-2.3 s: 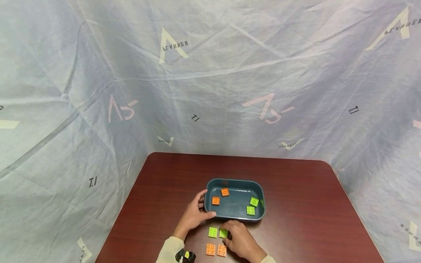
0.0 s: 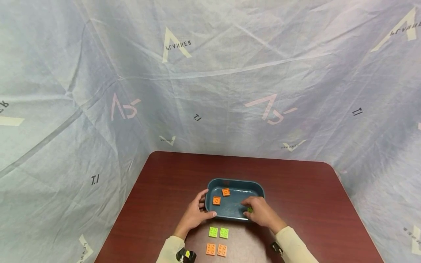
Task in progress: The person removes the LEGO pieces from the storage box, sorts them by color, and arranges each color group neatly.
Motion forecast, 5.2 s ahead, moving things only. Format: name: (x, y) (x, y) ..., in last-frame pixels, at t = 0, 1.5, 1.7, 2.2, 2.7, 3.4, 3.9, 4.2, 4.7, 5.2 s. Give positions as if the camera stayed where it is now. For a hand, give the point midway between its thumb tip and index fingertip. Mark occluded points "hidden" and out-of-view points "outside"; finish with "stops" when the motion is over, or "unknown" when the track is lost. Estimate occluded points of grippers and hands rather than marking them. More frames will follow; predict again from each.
green square LEGO piece: (250, 210) (249, 212) (249, 211) (247, 209) (246, 205) (246, 203) (243, 210) (241, 215) (236, 227) (235, 235)
right hand: (243, 209) (249, 210) (249, 211) (248, 210) (245, 207) (243, 204) (241, 211) (239, 217) (233, 230) (232, 238)

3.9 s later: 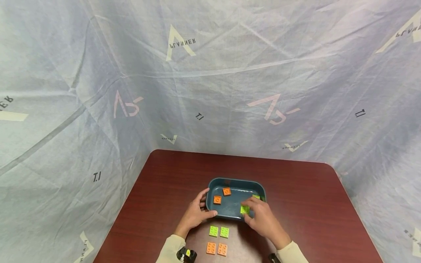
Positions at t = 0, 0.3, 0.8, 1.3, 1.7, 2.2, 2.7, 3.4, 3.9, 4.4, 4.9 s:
green square LEGO piece: (245, 210) (243, 215) (237, 227) (236, 235) stops
right hand: (243, 211) (241, 216) (234, 229) (233, 237) (232, 240) (231, 240) (232, 229) (231, 206) (228, 197) (224, 196) (225, 195)

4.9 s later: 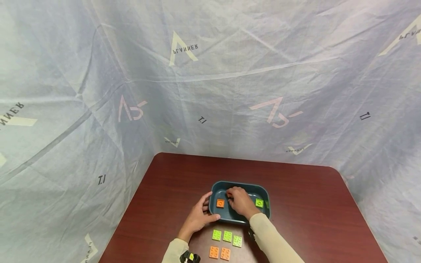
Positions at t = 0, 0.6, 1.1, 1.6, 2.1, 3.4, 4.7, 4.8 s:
orange square LEGO piece: (229, 195) (234, 199) (236, 200) (236, 204) (237, 213) (236, 251) (236, 255) (236, 255)
right hand: (228, 198) (231, 199) (233, 201) (235, 206) (238, 216) (235, 256) stops

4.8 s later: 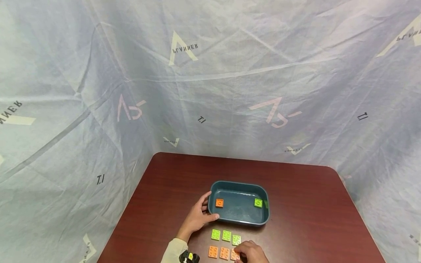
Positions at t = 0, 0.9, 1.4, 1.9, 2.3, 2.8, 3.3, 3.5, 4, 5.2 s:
right hand: (234, 258) (233, 256) (233, 244) (230, 223) (227, 211) (222, 207) (217, 206) (217, 206) (217, 206) (223, 198)

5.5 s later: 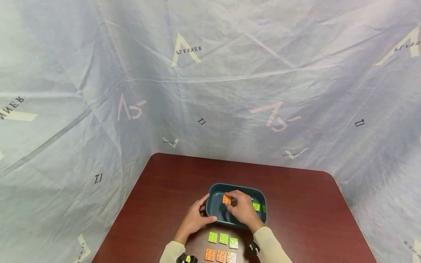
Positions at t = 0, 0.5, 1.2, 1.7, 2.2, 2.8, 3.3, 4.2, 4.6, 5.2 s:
orange square LEGO piece: (227, 199) (230, 198) (235, 209) (241, 223) (249, 242) (245, 256) stops
right hand: (225, 200) (229, 200) (235, 211) (241, 225) (249, 245) (244, 260) (244, 262) (243, 260) (245, 252) (248, 223)

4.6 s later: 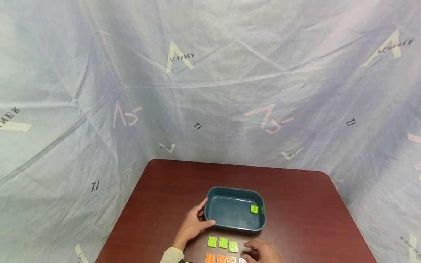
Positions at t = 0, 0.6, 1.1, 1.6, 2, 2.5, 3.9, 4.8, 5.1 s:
green square LEGO piece: (255, 209) (255, 209) hidden hidden hidden hidden hidden (245, 204) (245, 204)
right hand: (244, 254) (246, 225) (246, 210) (244, 207) stops

